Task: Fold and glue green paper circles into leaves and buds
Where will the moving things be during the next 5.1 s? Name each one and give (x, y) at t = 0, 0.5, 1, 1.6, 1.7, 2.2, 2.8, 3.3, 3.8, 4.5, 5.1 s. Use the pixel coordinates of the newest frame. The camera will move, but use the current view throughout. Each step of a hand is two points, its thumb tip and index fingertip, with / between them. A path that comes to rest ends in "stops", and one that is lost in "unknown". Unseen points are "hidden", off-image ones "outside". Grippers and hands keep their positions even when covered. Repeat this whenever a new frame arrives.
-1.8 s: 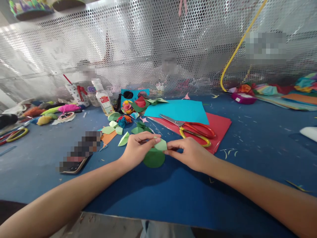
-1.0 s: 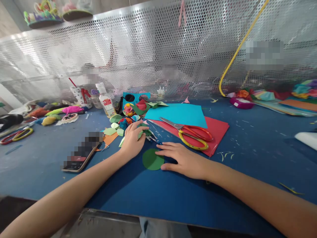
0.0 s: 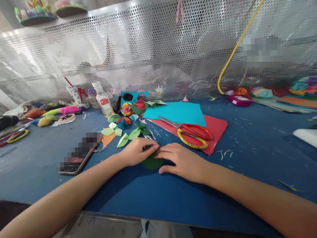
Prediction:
dark green paper circle: (153, 161) (152, 160) (153, 162) (158, 152) (163, 148) (159, 143) (159, 147) (161, 156) (160, 153) (163, 158) (165, 166)
left hand: (159, 147)/(160, 153) (160, 148)/(160, 152) (157, 145)/(159, 149) (157, 143)/(161, 145) (158, 145)/(162, 143) (160, 150)/(160, 146) (156, 144)/(159, 136) (156, 149)/(161, 140) (158, 148)/(163, 142) (158, 152)/(164, 148) (158, 154)/(162, 156)
right hand: (159, 172)/(155, 160) (160, 166)/(156, 162) (158, 176)/(150, 159) (162, 155)/(155, 150) (164, 151)/(157, 146) (162, 149)/(159, 145) (163, 144)/(159, 147) (161, 151)/(160, 151) (160, 155)/(160, 155) (161, 152)/(164, 158) (161, 154)/(169, 163)

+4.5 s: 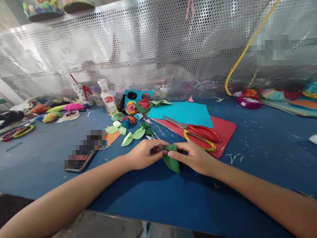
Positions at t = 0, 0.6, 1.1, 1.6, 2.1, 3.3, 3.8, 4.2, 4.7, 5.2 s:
dark green paper circle: (172, 159) (174, 168) stops
left hand: (166, 152)/(171, 149) (165, 155)/(169, 157) (164, 155)/(169, 157) (164, 155)/(168, 157) (165, 156)/(168, 157) (168, 163)/(169, 157) stops
right hand: (168, 152)/(171, 159) (169, 155)/(176, 165) (169, 156)/(177, 165) (168, 158)/(178, 165) (168, 158)/(179, 164) (168, 164)/(177, 168) stops

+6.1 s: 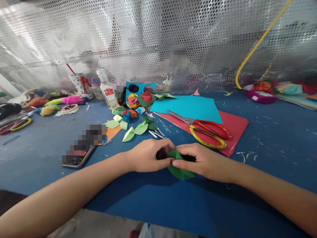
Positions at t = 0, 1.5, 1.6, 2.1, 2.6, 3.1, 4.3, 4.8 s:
dark green paper circle: (179, 169) (179, 169) (179, 169) (179, 170) (179, 170) (179, 171) (178, 143) (177, 149)
left hand: (172, 162)/(175, 154) (172, 162)/(175, 154) (172, 162)/(175, 154) (172, 162)/(175, 154) (173, 163)/(175, 155) (172, 164)/(174, 155) (171, 146)/(166, 150) (173, 148)/(172, 150)
right hand: (174, 163)/(181, 167) (173, 162)/(182, 167) (173, 163)/(182, 167) (173, 164)/(181, 168) (173, 165)/(181, 169) (172, 168)/(180, 171) (184, 140)/(176, 149) (171, 159)/(173, 154)

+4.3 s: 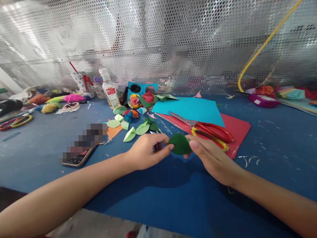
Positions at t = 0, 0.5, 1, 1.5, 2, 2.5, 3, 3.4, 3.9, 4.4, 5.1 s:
dark green paper circle: (180, 144) (179, 151) (179, 154) (180, 144) (175, 145) (176, 147) (177, 142) (178, 145) (179, 144) (178, 159) (180, 160)
left hand: (173, 147)/(167, 152) (175, 150)/(174, 151) (181, 162)/(172, 159) (172, 145)/(166, 151) (171, 142)/(167, 148) (172, 143)/(170, 150) (174, 149)/(169, 151) (174, 149)/(168, 153) (174, 148)/(170, 153) (178, 156)/(177, 152) (176, 150)/(178, 155)
right hand: (187, 142)/(178, 150) (173, 160)/(174, 156) (173, 161)/(176, 154) (194, 135)/(174, 146) (178, 154)/(171, 149) (175, 153)/(175, 155) (177, 147)/(180, 153) (178, 144)/(178, 146) (179, 144)/(181, 149) (177, 156)/(183, 163) (178, 154)/(179, 161)

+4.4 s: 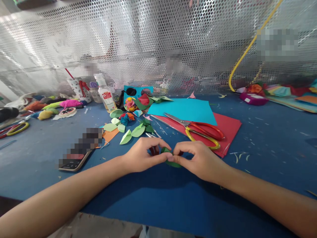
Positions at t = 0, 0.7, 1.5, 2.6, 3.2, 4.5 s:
dark green paper circle: (171, 159) (172, 160) (173, 155) (168, 153) (167, 153) (171, 148)
left hand: (170, 156)/(170, 152) (168, 150)/(171, 155) (166, 149)/(164, 151) (166, 148)/(167, 148) (167, 151)/(169, 150) (166, 143)/(165, 149)
right hand: (170, 156)/(176, 163) (171, 154)/(172, 161) (175, 141)/(172, 138) (174, 151)/(172, 154) (174, 152)/(172, 155) (176, 141)/(173, 145)

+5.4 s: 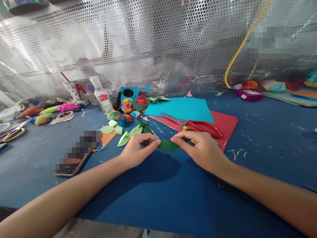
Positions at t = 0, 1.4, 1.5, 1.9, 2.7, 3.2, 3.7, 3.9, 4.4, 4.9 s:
dark green paper circle: (168, 145) (166, 143) (166, 143) (167, 151) (167, 151) (168, 156) (168, 159) (168, 153) (167, 153) (166, 147)
left hand: (160, 142)/(159, 147) (156, 139)/(154, 147) (157, 140)/(156, 149) (162, 150)/(159, 158) (163, 151)/(161, 157) (164, 155)/(163, 160) (164, 155)/(163, 160) (163, 151)/(163, 155) (161, 150)/(165, 148) (164, 152)/(166, 145)
right hand: (173, 138)/(172, 143) (174, 134)/(177, 143) (174, 134)/(178, 143) (171, 143)/(173, 149) (171, 144)/(173, 150) (169, 148)/(172, 154) (169, 150)/(172, 156) (170, 145)/(172, 152) (171, 144)/(173, 152) (171, 139)/(173, 148)

